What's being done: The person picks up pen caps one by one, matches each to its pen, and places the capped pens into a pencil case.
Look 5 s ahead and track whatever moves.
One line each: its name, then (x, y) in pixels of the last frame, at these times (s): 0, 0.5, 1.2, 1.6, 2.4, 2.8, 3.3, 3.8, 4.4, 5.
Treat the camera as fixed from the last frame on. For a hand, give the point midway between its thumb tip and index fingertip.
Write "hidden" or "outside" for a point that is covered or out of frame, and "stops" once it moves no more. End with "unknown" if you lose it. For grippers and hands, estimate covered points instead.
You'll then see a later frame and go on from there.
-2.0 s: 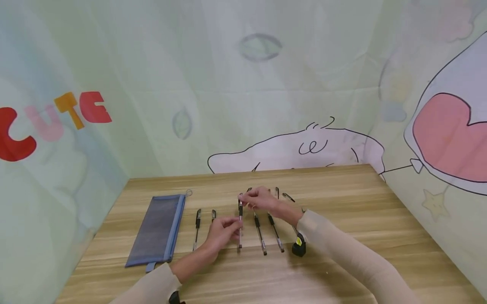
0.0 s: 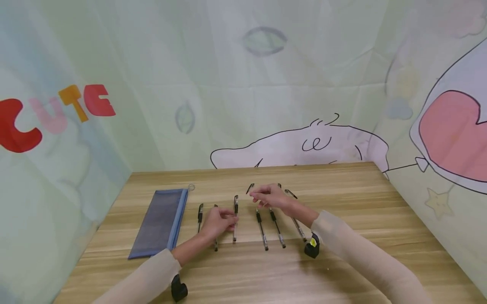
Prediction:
black gel pen: (235, 220) (232, 224) (228, 227) stops
black pen cap: (236, 201) (232, 206) (227, 207) stops
black gel pen: (262, 230) (262, 230) (262, 230) (262, 230) (257, 229) (249, 226) (244, 226) stops
left hand: (229, 216) (226, 218) (229, 219) (246, 221) (251, 225) (243, 219) (237, 218) stops
right hand: (243, 194) (248, 195) (256, 194) (259, 194) (260, 194) (260, 191) (247, 186) (242, 188) (244, 194) (241, 188)

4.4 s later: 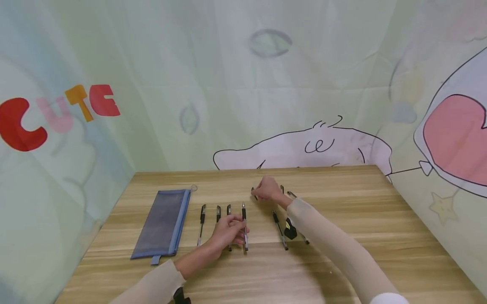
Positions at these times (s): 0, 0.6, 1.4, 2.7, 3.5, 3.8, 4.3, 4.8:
black gel pen: (245, 227) (247, 225) (249, 224) (250, 223) (247, 223) (248, 226) (248, 219) (248, 217)
right hand: (246, 195) (243, 189) (244, 193) (240, 199) (239, 200) (239, 203) (240, 199) (241, 196)

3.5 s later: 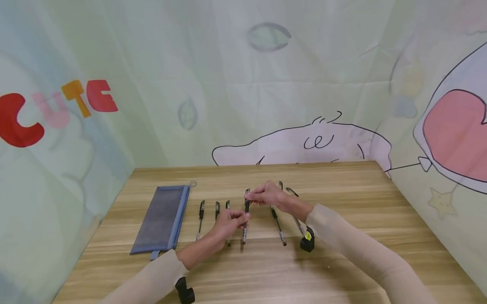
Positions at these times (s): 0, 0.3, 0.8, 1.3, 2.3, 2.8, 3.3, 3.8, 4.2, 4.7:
left hand: (241, 216) (242, 218) (242, 212) (240, 213) (240, 217) (237, 215) (246, 207) (265, 216) stops
right hand: (237, 196) (238, 200) (239, 195) (240, 193) (254, 191) (257, 189) (265, 188) (278, 183) stops

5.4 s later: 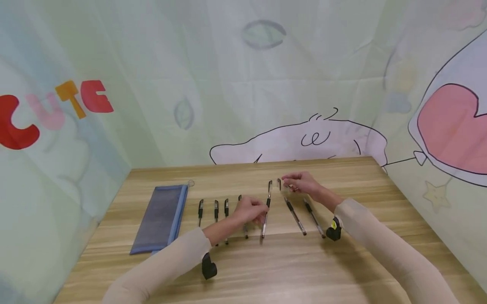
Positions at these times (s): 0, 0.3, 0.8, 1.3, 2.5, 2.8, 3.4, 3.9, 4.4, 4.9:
black gel pen: (266, 215) (260, 214) (255, 212) (257, 215) (257, 216) (258, 214) stops
black pen cap: (269, 185) (269, 185) (269, 185) (267, 186) (263, 186) (260, 179) (262, 180) (259, 184) (258, 188) (260, 191)
left hand: (259, 208) (252, 207) (247, 209) (250, 210) (249, 211) (250, 210) (253, 211) stops
right hand: (275, 179) (267, 178) (261, 176) (259, 182) (253, 185) (251, 175) (252, 178) (250, 183) (250, 187) (249, 188)

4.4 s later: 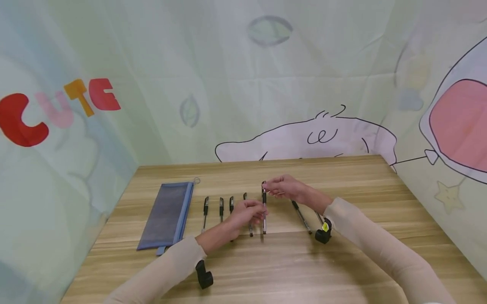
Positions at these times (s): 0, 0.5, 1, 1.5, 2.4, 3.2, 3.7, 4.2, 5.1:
left hand: (257, 206) (259, 207) (259, 206) (258, 201) (261, 198) (265, 202) (265, 200) (280, 200) (292, 212)
right hand: (255, 185) (254, 186) (254, 191) (254, 185) (269, 185) (281, 184) (284, 183) (295, 181) (305, 182)

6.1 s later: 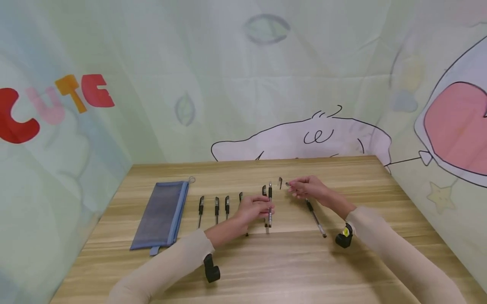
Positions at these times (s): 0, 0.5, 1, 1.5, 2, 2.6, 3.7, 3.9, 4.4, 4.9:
black gel pen: (270, 204) (262, 208) (261, 209) (262, 210) (263, 209) stops
black pen cap: (281, 182) (280, 181) (278, 181) (273, 180) (271, 177) (269, 178) (266, 184) stops
left hand: (262, 202) (254, 205) (253, 206) (254, 207) (256, 206) stops
right hand: (280, 184) (271, 180) (269, 182) (265, 181) (262, 177) (261, 178) (256, 185) stops

